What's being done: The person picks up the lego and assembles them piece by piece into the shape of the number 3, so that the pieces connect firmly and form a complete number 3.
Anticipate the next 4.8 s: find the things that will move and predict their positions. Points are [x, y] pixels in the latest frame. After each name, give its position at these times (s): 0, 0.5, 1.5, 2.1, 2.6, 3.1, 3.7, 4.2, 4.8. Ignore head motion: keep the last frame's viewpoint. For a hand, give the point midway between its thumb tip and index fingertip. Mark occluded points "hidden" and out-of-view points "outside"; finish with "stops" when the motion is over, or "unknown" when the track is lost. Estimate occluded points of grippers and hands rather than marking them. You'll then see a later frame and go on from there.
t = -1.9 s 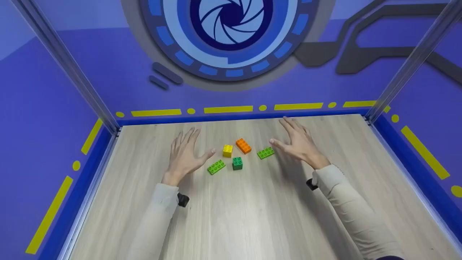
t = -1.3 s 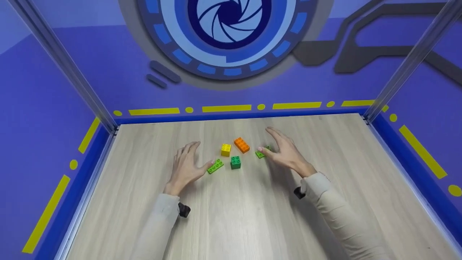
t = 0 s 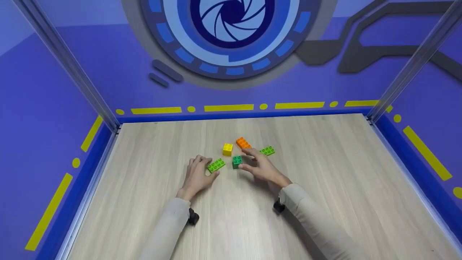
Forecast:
lime green flat lego plate: [216, 165] [216, 165] [219, 167] [223, 171] [230, 175] [232, 176] [236, 179] [239, 180] [241, 181]
dark green square lego brick: [237, 162] [237, 161] [240, 162] [242, 162] [244, 164] [244, 165] [243, 168] [247, 172] [249, 175]
left hand: [218, 167] [219, 167] [223, 169] [227, 173] [233, 177] [236, 178] [239, 181] [243, 182] [246, 183]
right hand: [243, 159] [241, 161] [244, 162] [246, 162] [248, 164] [247, 166] [246, 168] [251, 173] [253, 175]

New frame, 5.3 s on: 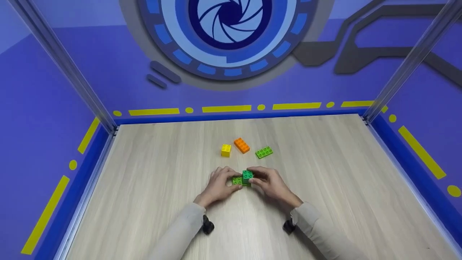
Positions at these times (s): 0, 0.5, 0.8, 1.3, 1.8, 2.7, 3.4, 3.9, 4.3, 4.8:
right hand: [251, 177] [250, 177] [249, 178] [250, 178] [249, 179] [251, 180] [250, 155] [246, 148] stops

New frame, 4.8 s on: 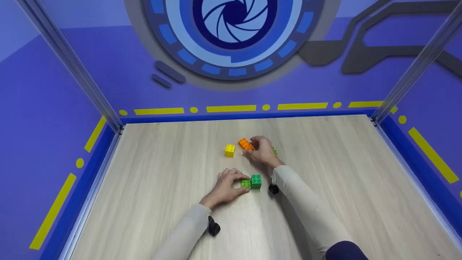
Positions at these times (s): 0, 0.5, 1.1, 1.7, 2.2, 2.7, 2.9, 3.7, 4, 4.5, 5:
orange rectangular lego brick: [246, 145] [246, 145] [246, 144] [248, 144] [250, 145] [255, 145] [255, 147] [255, 154] [254, 158] [254, 163] [253, 167]
right hand: [250, 148] [248, 148] [248, 147] [251, 147] [253, 149] [257, 149] [257, 150] [257, 158] [256, 161] [255, 166] [254, 170]

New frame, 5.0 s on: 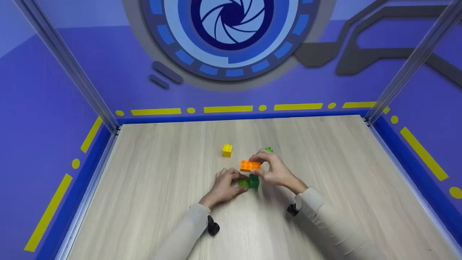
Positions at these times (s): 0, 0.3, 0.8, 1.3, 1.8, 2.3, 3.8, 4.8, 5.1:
orange rectangular lego brick: [250, 166] [250, 169] [250, 171] [251, 174] stops
left hand: [249, 186] [250, 185] [248, 187] [248, 186] [248, 186] [249, 185] [249, 185] [241, 180] [236, 174]
right hand: [252, 170] [252, 172] [252, 174] [252, 176] [252, 178] [252, 179] [252, 179] [256, 179] [257, 181]

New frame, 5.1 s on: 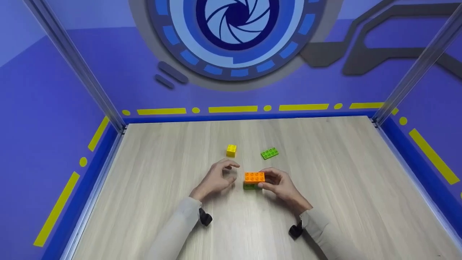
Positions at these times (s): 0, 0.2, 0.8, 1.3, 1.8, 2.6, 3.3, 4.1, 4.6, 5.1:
yellow square lego brick: [231, 151] [231, 151] [231, 151] [231, 151] [231, 150] [231, 148] [234, 147] [242, 149] [246, 152] [253, 156]
left hand: [240, 174] [238, 167] [233, 152] [232, 151] [234, 151] [234, 150] [238, 149] [245, 151] [249, 154] [256, 158]

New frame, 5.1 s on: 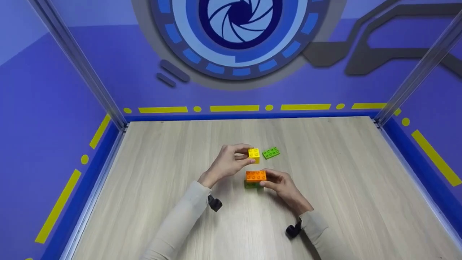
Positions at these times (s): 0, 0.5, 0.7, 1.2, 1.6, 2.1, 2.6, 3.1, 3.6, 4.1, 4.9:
yellow square lego brick: [254, 155] [258, 161] [260, 163] [261, 166] [261, 168] stops
left hand: [257, 157] [262, 163] [262, 164] [265, 169] [264, 170] [265, 173] stops

